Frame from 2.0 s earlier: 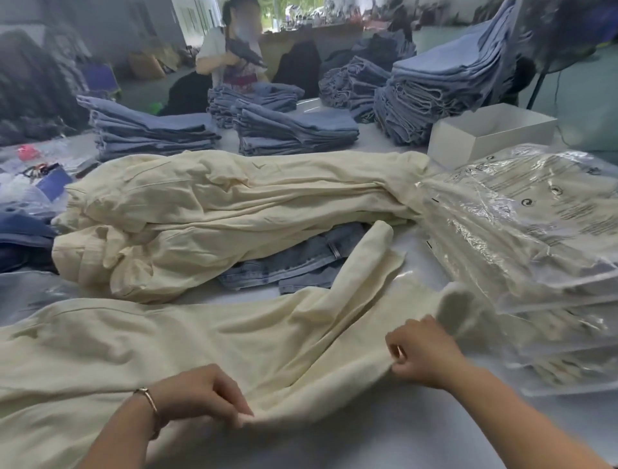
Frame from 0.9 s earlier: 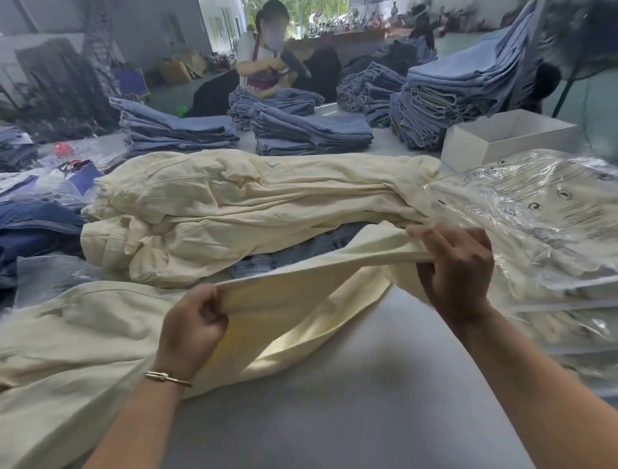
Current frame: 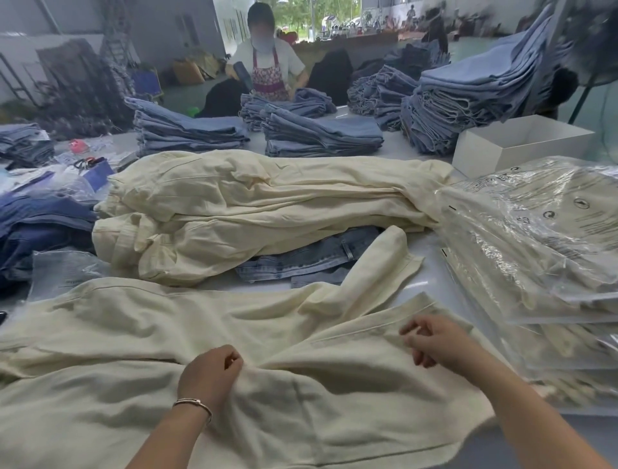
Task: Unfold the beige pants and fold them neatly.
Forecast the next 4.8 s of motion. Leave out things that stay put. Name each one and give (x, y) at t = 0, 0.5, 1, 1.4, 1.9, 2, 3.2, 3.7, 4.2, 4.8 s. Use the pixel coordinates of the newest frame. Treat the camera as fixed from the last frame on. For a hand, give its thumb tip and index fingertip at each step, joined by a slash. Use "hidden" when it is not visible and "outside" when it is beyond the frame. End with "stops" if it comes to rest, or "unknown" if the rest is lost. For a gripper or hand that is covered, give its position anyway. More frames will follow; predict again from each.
beige pants: (193, 363) (229, 357) (250, 334) (250, 319) (278, 321) (283, 310) (287, 312) (274, 302) (256, 331) (258, 323)
left hand: (242, 360)/(243, 365) (263, 293)/(260, 280) (275, 302)/(267, 296) (239, 247)/(234, 240) (280, 310)/(274, 285) (278, 310)/(270, 285) (265, 271)/(265, 263) (251, 239)/(246, 229) (251, 311)/(251, 299) (308, 349)/(305, 338)
right hand: (405, 340)/(404, 339) (397, 282)/(410, 287) (399, 266)/(399, 261) (439, 265)/(446, 254) (424, 260)/(412, 262) (432, 243)/(415, 237) (393, 251)/(381, 244) (398, 220)/(401, 198) (358, 291)/(357, 270) (425, 357)/(429, 342)

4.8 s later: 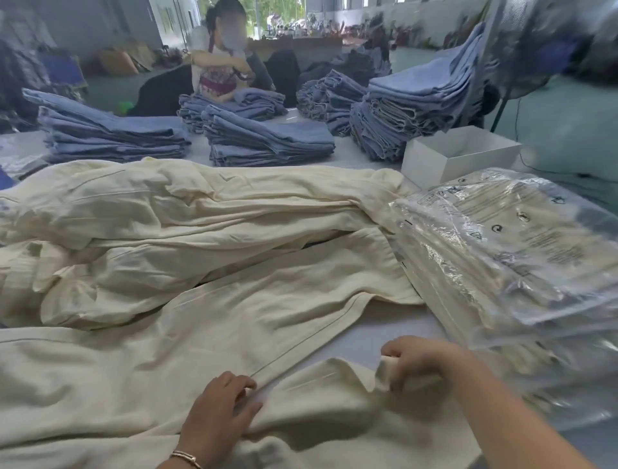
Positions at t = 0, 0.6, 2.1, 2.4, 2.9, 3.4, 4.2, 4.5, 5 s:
beige pants: (203, 372) (205, 373) (116, 406) (108, 407) (33, 423) outside outside outside outside
left hand: (265, 397)/(261, 383) (235, 401)/(235, 384) outside outside outside outside outside outside outside
right hand: (392, 388)/(395, 371) (384, 320)/(383, 282) (78, 346)/(70, 328) (88, 343)/(89, 327) (76, 296)/(68, 290) (37, 382)/(14, 381) outside outside outside

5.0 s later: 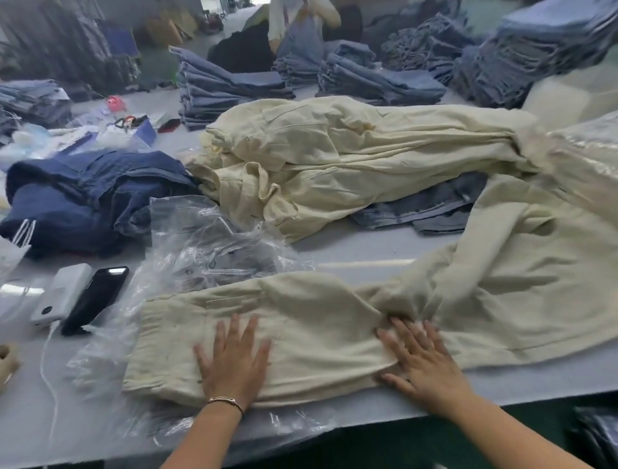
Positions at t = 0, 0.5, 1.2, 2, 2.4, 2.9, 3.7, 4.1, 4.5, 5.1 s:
beige pants: (377, 324) (371, 299) (391, 306) (458, 291) (520, 245) (557, 216) (437, 286) (448, 284) (445, 292) (389, 297)
left hand: (265, 336)/(253, 311) (278, 319)/(259, 310) (332, 359)/(318, 361) (485, 237)/(460, 225) (523, 182)/(520, 185) (569, 145)/(599, 107) (468, 293)/(464, 284) (468, 325)/(472, 311) (414, 272)/(420, 270) (327, 270)/(331, 265)
right hand: (382, 377)/(388, 352) (373, 334)/(362, 302) (403, 359)/(409, 348) (519, 290)/(523, 263) (517, 267)/(518, 264) (511, 254)/(513, 230) (554, 283)/(531, 245) outside/(587, 258) outside/(615, 290) (516, 225)/(494, 210)

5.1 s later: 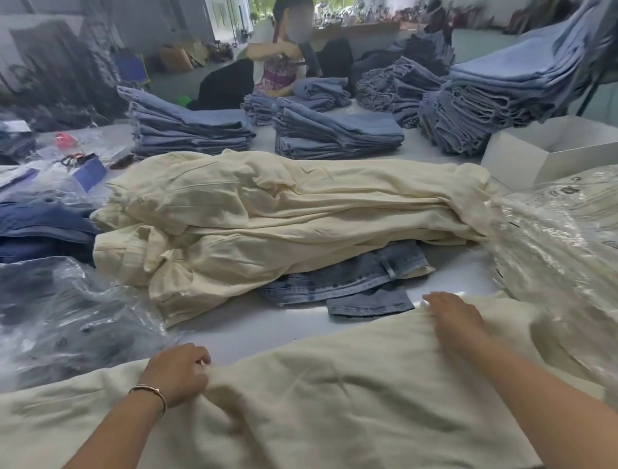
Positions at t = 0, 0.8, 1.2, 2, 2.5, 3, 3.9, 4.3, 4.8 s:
beige pants: (270, 411) (281, 376) (317, 365) (358, 352) (356, 363) (362, 374) (402, 396) (398, 388) (421, 381)
left hand: (203, 369)/(211, 360) (265, 340)/(254, 333) (309, 349)/(302, 334) (577, 367)/(550, 363) (497, 301)/(515, 299) (529, 288)/(521, 285) outside (573, 358)/(582, 380) outside/(560, 315)
right hand: (444, 315)/(423, 292) (413, 327)/(421, 300) (538, 385)/(528, 376) (561, 369)/(568, 368) (553, 374)/(553, 376) (539, 341)/(562, 348) outside/(610, 350) outside/(591, 375) outside/(578, 329)

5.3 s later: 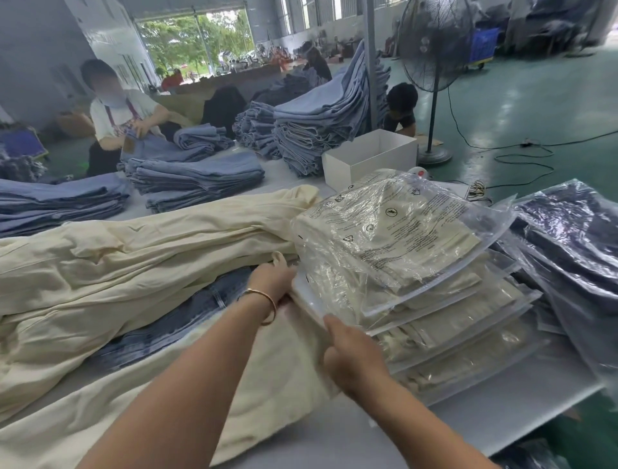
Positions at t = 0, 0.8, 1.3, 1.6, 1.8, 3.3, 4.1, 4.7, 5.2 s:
beige pants: (212, 401) (209, 407) (112, 452) outside outside outside outside outside (118, 451)
left hand: (292, 265)/(290, 278) (216, 375)/(208, 353) (129, 395)/(122, 376) (65, 430)/(69, 406) (68, 442)/(85, 431) (133, 429)/(139, 407) outside outside (104, 462)/(118, 426)
right hand: (333, 344)/(323, 329) (359, 296)/(352, 304) (267, 307)/(272, 308) (104, 391)/(116, 369) outside/(123, 429) (187, 387)/(206, 348) outside/(66, 434) (36, 454)/(56, 440) (167, 396)/(166, 383)

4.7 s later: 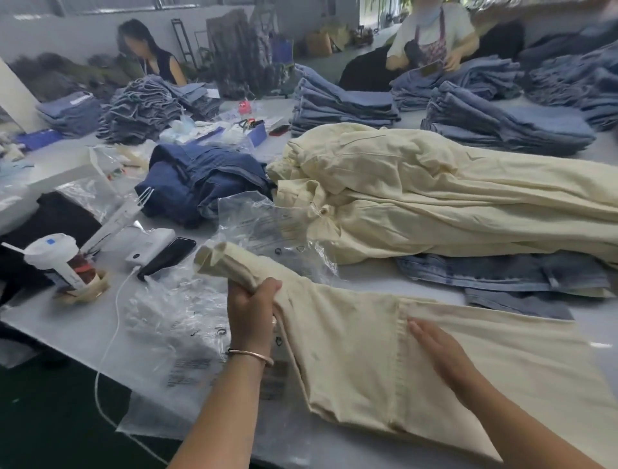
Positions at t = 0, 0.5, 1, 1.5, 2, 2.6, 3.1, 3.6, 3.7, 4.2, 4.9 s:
beige pants: (386, 353) (499, 377) (497, 388) (497, 383) (491, 373) (485, 356) (481, 361) (482, 362) (477, 367) (475, 384) (475, 384)
left hand: (278, 280)/(265, 271) (526, 390)/(514, 358) (400, 323)/(403, 302) (371, 288)/(380, 290) (377, 291)/(383, 289) (389, 267)/(392, 268) (387, 275)/(398, 264) (383, 256)/(405, 270) (389, 242)/(399, 261) (414, 331)/(406, 296) (412, 360)/(387, 321)
right hand: (407, 323)/(403, 317) (567, 363)/(557, 345) (617, 394)/outside (468, 388)/(463, 362) (390, 400)/(379, 385) (397, 382)/(386, 362) (410, 398)/(401, 379) (416, 405)/(410, 383) (401, 426)/(393, 396) (488, 337)/(491, 304) (501, 316)/(501, 288)

